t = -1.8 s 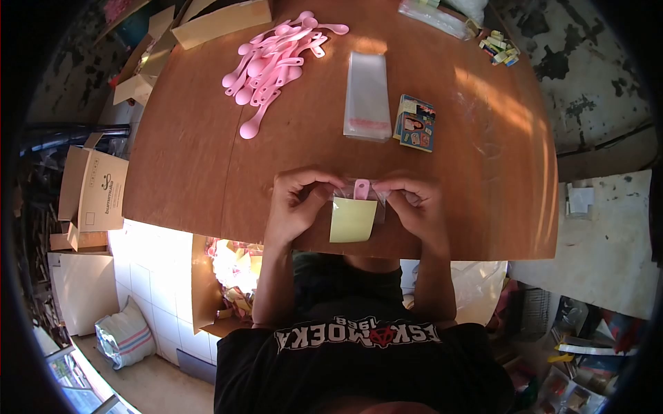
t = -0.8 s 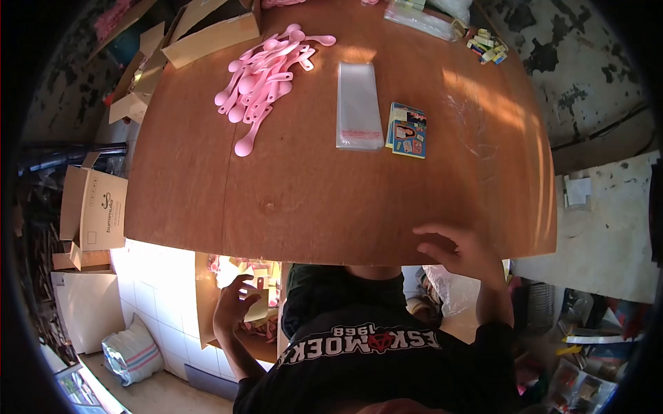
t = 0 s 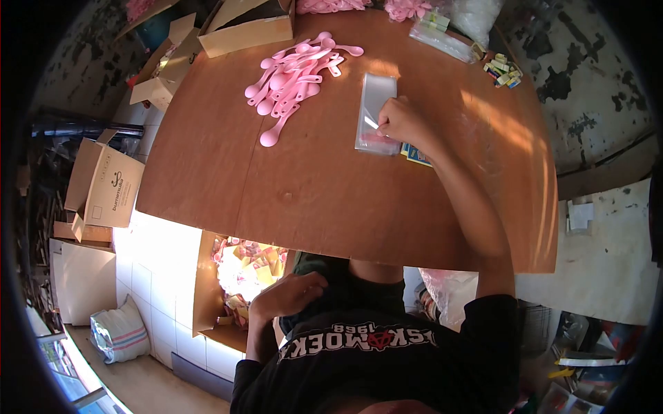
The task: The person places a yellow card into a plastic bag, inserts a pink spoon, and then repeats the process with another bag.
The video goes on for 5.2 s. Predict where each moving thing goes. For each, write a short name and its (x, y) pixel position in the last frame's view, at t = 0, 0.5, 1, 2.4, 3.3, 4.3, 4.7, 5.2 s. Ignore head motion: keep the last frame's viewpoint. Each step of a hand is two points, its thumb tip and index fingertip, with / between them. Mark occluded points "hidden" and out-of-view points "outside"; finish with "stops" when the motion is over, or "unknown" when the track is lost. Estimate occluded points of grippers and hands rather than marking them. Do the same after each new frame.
clear plastic bag: (375, 114) (376, 114) (377, 161) (346, 190) (347, 213) (270, 213) (267, 205) (321, 210)
yellow card with printed front: (416, 154) (416, 154) (416, 154) (387, 158) hidden (296, 237) (292, 228) (326, 229)
pink plastic spoon: hidden hidden hidden hidden hidden (303, 75) (326, 116) (343, 175)
left hand: (319, 293)/(324, 285) (342, 306)/(353, 296) (349, 233)/(360, 205) (341, 197)/(337, 176) (358, 213)/(357, 193) (303, 222)/(291, 197) (298, 212)/(285, 185) (341, 219)/(330, 181)
right hand: (382, 132)/(384, 127) (389, 122)/(386, 122) (392, 162)/(388, 159) (424, 158)/(422, 147) (368, 225)/(356, 211) (307, 73)/(309, 66) (357, 91)/(353, 79) (366, 147)/(359, 132)

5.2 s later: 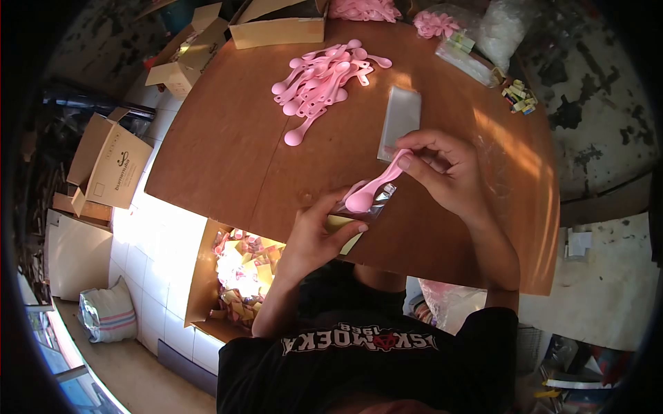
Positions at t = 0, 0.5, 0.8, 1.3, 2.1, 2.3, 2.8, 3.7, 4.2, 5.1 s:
clear plastic bag: (360, 214) (380, 209) (413, 163) (381, 228) (414, 238) (401, 226) (396, 194) (389, 194) (384, 206) (380, 216)
yellow card with printed front: (347, 233) (368, 223) (368, 233) (367, 252) (393, 255) (386, 240) (383, 210) (378, 215) (382, 222) (378, 225)
pink plastic spoon: (378, 183) (389, 204) (408, 163) (374, 224) (381, 224) (384, 224) (387, 196) (377, 185) (381, 190) (378, 194)
left hand: (365, 225)/(359, 187) (391, 237)/(381, 188) (383, 221)/(367, 173) (376, 190)/(381, 181) (390, 230)/(406, 212) (376, 209)/(384, 191) (382, 187)/(388, 167) (381, 190)/(379, 167) (370, 181)/(379, 170) (356, 188)/(371, 185)
right hand: (404, 159)/(398, 145) (405, 199)/(402, 185) (435, 158)/(430, 143) (412, 182)/(411, 168) (449, 208)/(454, 206) (549, 147)/(538, 141) (415, 201)/(415, 165) (403, 197)/(399, 182) (413, 187)/(408, 177) (415, 198)/(402, 191)

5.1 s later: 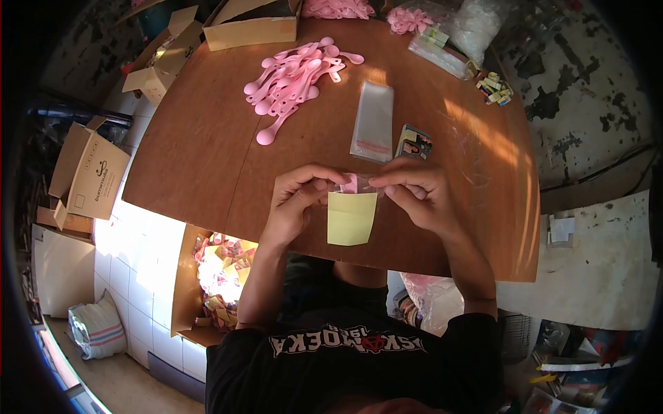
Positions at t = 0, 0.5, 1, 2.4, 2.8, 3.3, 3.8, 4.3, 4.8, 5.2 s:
clear plastic bag: (352, 209) (309, 274) hidden hidden hidden hidden hidden hidden hidden hidden
yellow card with printed front: (351, 218) (302, 281) hidden hidden hidden hidden hidden hidden hidden hidden
pink plastic spoon: (349, 186) (310, 262) hidden hidden hidden hidden hidden hidden hidden hidden
clear plastic bag: (374, 121) (374, 121) (374, 121) (374, 121) (374, 121) (381, 125) (372, 121) (370, 122) (367, 179) (361, 199)
left hand: (326, 181)/(341, 178) (307, 274)/(314, 258) (272, 273)/(272, 262) (323, 404)/(370, 395) outside/(359, 412) outside (364, 254)/(357, 250) (334, 211)/(343, 207) (342, 208)/(339, 199) (356, 214)/(355, 190)
right hand: (388, 190)/(373, 182) (375, 190)/(372, 174) (378, 143)/(382, 144) (379, 139)/(381, 140) (385, 141)/(387, 140) (385, 164)/(388, 165) (380, 135)/(381, 137) (379, 142)/(380, 144) (380, 196)/(381, 194) (395, 189)/(392, 179)

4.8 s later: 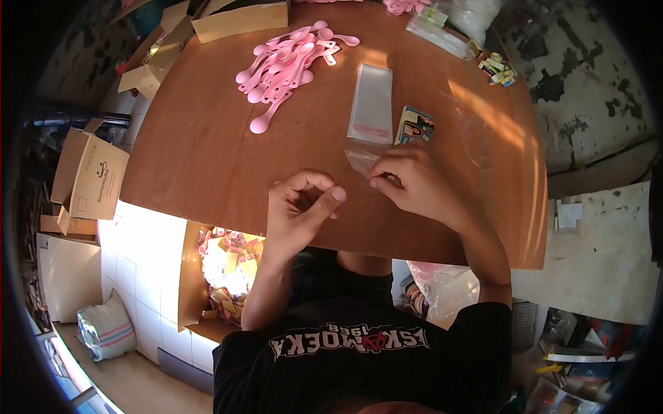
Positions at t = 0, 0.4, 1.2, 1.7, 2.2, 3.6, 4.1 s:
clear plastic bag: (365, 164) (358, 186) (343, 192) (338, 215) (341, 226) (338, 207) (333, 217)
yellow card with printed front: (415, 126) (415, 126) (368, 153) (347, 203) (364, 206) (368, 173) (339, 202)
left hand: (338, 196)/(334, 186) (354, 202)/(352, 176) (327, 189)/(326, 166) (335, 217)/(337, 194) (339, 231)/(340, 207) (334, 210)/(330, 183) (339, 216)/(343, 196)
right hand: (380, 181)/(380, 180) (395, 173)/(392, 163) (412, 142)/(408, 133) (371, 197)/(374, 186) (398, 200)/(405, 190) (405, 173)/(415, 162) (354, 192)/(356, 184)

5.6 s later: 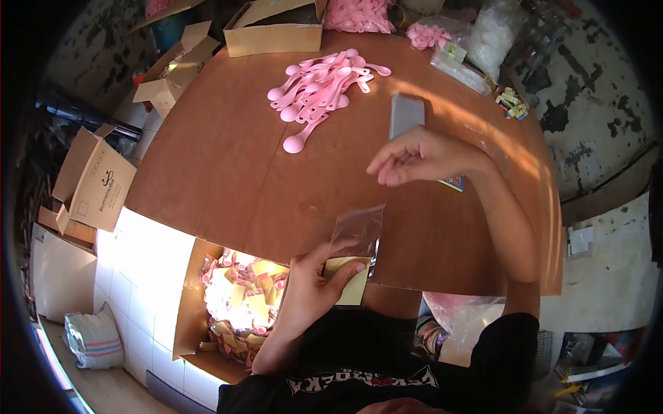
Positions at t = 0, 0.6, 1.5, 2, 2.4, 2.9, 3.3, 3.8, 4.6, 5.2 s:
clear plastic bag: (353, 252) (348, 253) (382, 250) (393, 272) (398, 263) (397, 255) (400, 266) (407, 265) (401, 244) (470, 188)
yellow card with printed front: (346, 280) (342, 279) (372, 280) (382, 296) (389, 293) (389, 285) (400, 296) (401, 286) (403, 271) (459, 203)
pink plastic spoon: (373, 67) (375, 66) (478, 156) (437, 209) (418, 240) (401, 251) (410, 269) (415, 274) (405, 247) (479, 187)
left hand: (361, 266)/(353, 242) (355, 267)/(349, 246) (388, 261)/(383, 238) (398, 278)/(400, 249) (406, 265)/(407, 237) (401, 261)/(399, 229) (406, 276)/(404, 225) (408, 279)/(411, 231) (405, 254)/(377, 195) (405, 243)/(366, 179)
right hand: (386, 181)/(377, 177) (381, 71)/(381, 67) (476, 122)/(460, 131) (455, 157)/(399, 178) (413, 216)/(372, 216) (409, 249)/(400, 216) (420, 238)/(424, 227) (434, 236)/(436, 230) (475, 180)/(472, 164) (495, 171)/(492, 163)

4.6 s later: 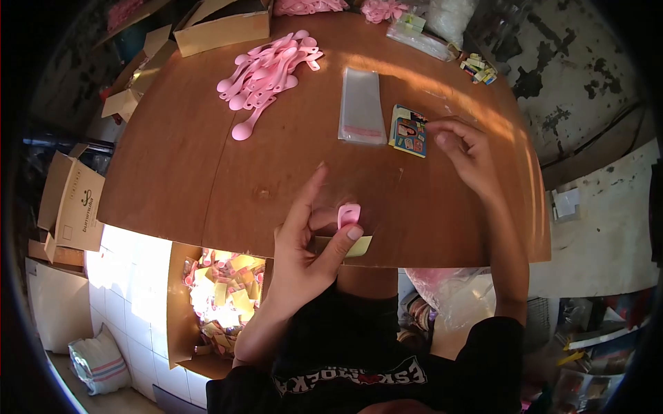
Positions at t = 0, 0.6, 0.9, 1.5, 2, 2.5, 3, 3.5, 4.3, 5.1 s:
clear plastic bag: (347, 217) (413, 143) (393, 141) (375, 210) (366, 208) (365, 209) (360, 216) (356, 212) (356, 212) hidden
yellow card with printed front: (352, 246) (402, 162) (387, 153) (368, 232) (362, 226) (362, 230) (356, 228) (353, 224) (353, 223) hidden
pink plastic spoon: (348, 219) (419, 139) (393, 137) (363, 198) (361, 195) (356, 196) (353, 193) (353, 189) (354, 189) hidden
left hand: (352, 228)/(314, 167) (349, 215)/(295, 151) (350, 206)/(310, 140) (366, 200)/(366, 181) (352, 182)/(359, 169) (347, 191)/(358, 174) (332, 186)/(348, 180) (347, 187)/(346, 176) (344, 187)/(348, 174) (268, 291)/(260, 265)
right hand: (432, 141)/(428, 125) (440, 120)/(436, 111) (413, 124)/(408, 121) (395, 202)/(392, 183) (394, 186)/(391, 175) (388, 190)/(386, 176) (391, 193)/(384, 187) (392, 195)/(382, 191) (378, 210)/(380, 189) (415, 168)/(413, 156)

